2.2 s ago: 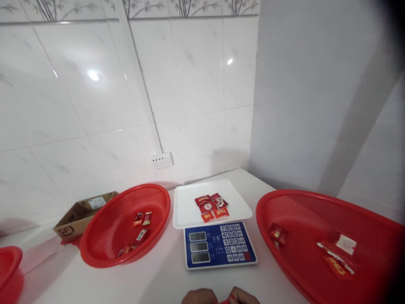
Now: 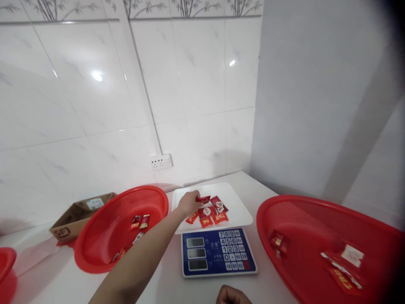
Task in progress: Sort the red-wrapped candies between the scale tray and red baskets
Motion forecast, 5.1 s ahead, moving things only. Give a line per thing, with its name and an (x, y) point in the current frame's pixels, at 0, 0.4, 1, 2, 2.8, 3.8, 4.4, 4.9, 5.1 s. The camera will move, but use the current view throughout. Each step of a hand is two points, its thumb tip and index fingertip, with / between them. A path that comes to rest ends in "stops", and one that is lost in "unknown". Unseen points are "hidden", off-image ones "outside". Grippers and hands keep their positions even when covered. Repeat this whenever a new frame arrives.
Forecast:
dark red candy with black-and-white picture: hidden (223, 292) (206, 219) (215, 212) hidden (190, 199) stops
red candy with gold label: (203, 199) (203, 211) (198, 205) (203, 205) (204, 204) (210, 204) stops
left hand: (202, 204)/(200, 202) (205, 216)/(204, 210) (187, 206)/(190, 202) (190, 205)/(190, 203) (196, 206)/(194, 197) (188, 202)/(187, 199) stops

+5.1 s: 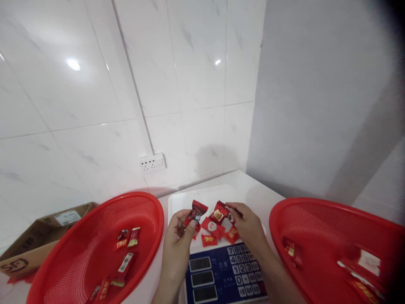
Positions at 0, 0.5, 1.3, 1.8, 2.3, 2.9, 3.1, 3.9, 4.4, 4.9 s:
dark red candy with black-and-white picture: (196, 214) (195, 213) (201, 224) (196, 216) (188, 209) (188, 210) (188, 210) (188, 210) (206, 225) (220, 210)
dark red candy with white character label: (229, 214) (231, 204) (213, 224) (213, 216) (226, 210) (233, 204) stops
orange-red candy with gold lettering: (232, 234) (232, 234) (232, 234) (232, 234) (232, 234) (231, 222) (237, 217) stops
orange-red candy with gold lettering: (209, 240) (209, 240) (209, 240) (209, 240) (209, 240) (209, 240) (209, 240) (207, 230) (207, 227) (207, 225)
left hand: (195, 219)/(192, 212) (193, 220)/(192, 212) (196, 221)/(205, 222) (191, 220)/(196, 218) (185, 218)/(184, 212) (185, 217)/(184, 213) (185, 218)/(185, 212) (186, 219)/(185, 212) (203, 226)/(199, 212) (197, 237)/(204, 222)
right hand: (231, 208)/(225, 205) (239, 203)/(234, 200) (219, 218)/(213, 216) (219, 215)/(217, 220) (231, 207)/(232, 199) (226, 220)/(220, 211) (215, 234)/(209, 222) (212, 232)/(204, 229) (212, 216)/(209, 214) (226, 206)/(225, 203)

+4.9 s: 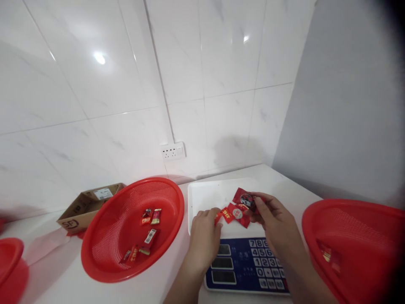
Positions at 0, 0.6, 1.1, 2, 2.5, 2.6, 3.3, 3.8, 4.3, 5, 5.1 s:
dark red candy with black-and-white picture: (246, 201) (244, 201) (246, 204) (251, 204) (247, 207) (244, 208) (234, 217) (230, 218) (235, 207) (233, 218) (233, 218)
red candy with round white emblem: (238, 214) (238, 214) (238, 214) (238, 214) (238, 214) hidden hidden hidden hidden (246, 214) (245, 215)
orange-red candy with gold lettering: (218, 217) (219, 217) (232, 219) stops
small orange-red candy with gold lettering: (146, 220) (146, 220) (146, 222) (167, 228) stops
left hand: (218, 224)/(226, 211) (220, 223)/(225, 210) (159, 202)/(160, 200) (34, 183)/(61, 176) (223, 225)/(222, 208) (236, 219)/(234, 207) (229, 213)/(234, 221) (226, 212)/(228, 216) (222, 210)/(217, 201) (224, 225)/(224, 213) (228, 226)/(224, 211)
right hand: (255, 197)/(252, 194) (253, 199)/(250, 195) (257, 199)/(253, 195) (265, 200)/(258, 195) (259, 203)/(251, 197) (254, 204)/(247, 197) (240, 212)/(246, 221) (236, 225)/(232, 221) (239, 211)/(239, 219) (251, 206)/(246, 197) (247, 212)/(241, 202)

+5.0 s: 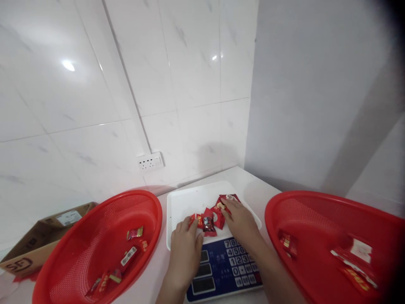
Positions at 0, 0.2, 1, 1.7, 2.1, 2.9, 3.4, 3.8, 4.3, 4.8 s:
dark red candy with black-and-white picture: (208, 224) (208, 224) (205, 228) (201, 230) (197, 224) (206, 223) (205, 226) (208, 229) (211, 233) (183, 217)
red candy with gold label: (220, 207) (218, 207) (213, 208) (212, 211) stops
dark red candy with white character label: (230, 198) (230, 198) (226, 199) (222, 210) (227, 211) stops
red candy with round white emblem: (217, 218) (215, 218) (211, 222) (207, 224) (204, 223) stops
orange-red candy with gold lettering: hidden hidden hidden (223, 227) (223, 222) hidden hidden (225, 217) (225, 217) (223, 224)
left hand: (200, 232)/(200, 219) (204, 232)/(200, 218) (207, 238)/(212, 226) (199, 236)/(208, 237) (197, 228)/(200, 220) (206, 232)/(201, 239) (217, 239)/(217, 239) (215, 238)/(214, 258) (218, 243)/(219, 264) (194, 221)/(196, 230)
right hand: (224, 208)/(219, 201) (221, 215)/(216, 206) (220, 208)/(219, 201) (220, 212)/(216, 206) (210, 218)/(207, 212) (202, 227)/(207, 234) (201, 232)/(208, 235) (202, 236)/(209, 244) (203, 240)/(212, 255) (223, 204)/(222, 214)

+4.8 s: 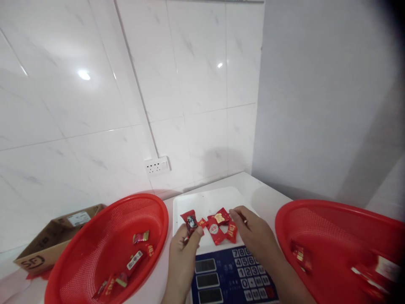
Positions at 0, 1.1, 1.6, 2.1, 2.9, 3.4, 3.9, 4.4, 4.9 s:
dark red candy with black-and-white picture: (190, 222) (197, 235) (189, 231) (192, 232) (190, 235) (196, 241) (194, 248) (187, 234) (187, 227)
dark red candy with white character label: (237, 216) (233, 221) (233, 225) (229, 231) (228, 231) (229, 231) (229, 232) (229, 233) hidden
orange-red candy with gold lettering: (232, 231) (225, 230) (222, 233) (219, 235) stops
left hand: (202, 226)/(203, 236) (206, 235)/(204, 238) (200, 226)/(199, 227) (201, 227)/(200, 229) (202, 227)/(199, 233) (211, 233)/(207, 244) (207, 234)/(200, 255) (199, 227)/(193, 225) (198, 226)/(194, 221)
right hand: (232, 211)/(230, 221) (232, 220)/(222, 212) (228, 224)/(219, 212) (222, 229)/(214, 221) stops

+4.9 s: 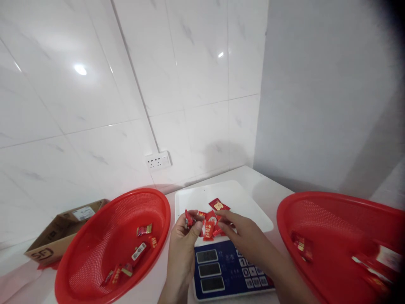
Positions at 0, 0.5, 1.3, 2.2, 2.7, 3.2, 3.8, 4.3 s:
dark red candy with black-and-white picture: (189, 220) (185, 226) (193, 242) (205, 237) (212, 238) (254, 198) (260, 286) (240, 299)
orange-red candy with gold lettering: (208, 231) (208, 231) (208, 231) (208, 231) (208, 231) (208, 231) (211, 229) (200, 219)
left hand: (200, 219)/(196, 214) (199, 219)/(192, 225) (205, 227)/(195, 247) (225, 244)/(213, 230) (210, 224)/(213, 233) (195, 217)/(195, 211) (211, 234)/(210, 225) (203, 222)/(203, 209)
right hand: (221, 222)/(213, 212) (220, 222)/(212, 213) (220, 222)/(212, 213) (211, 230)/(214, 239) (216, 224)/(218, 233) (261, 195)/(256, 197) (249, 267)/(244, 271) (234, 303)/(226, 300)

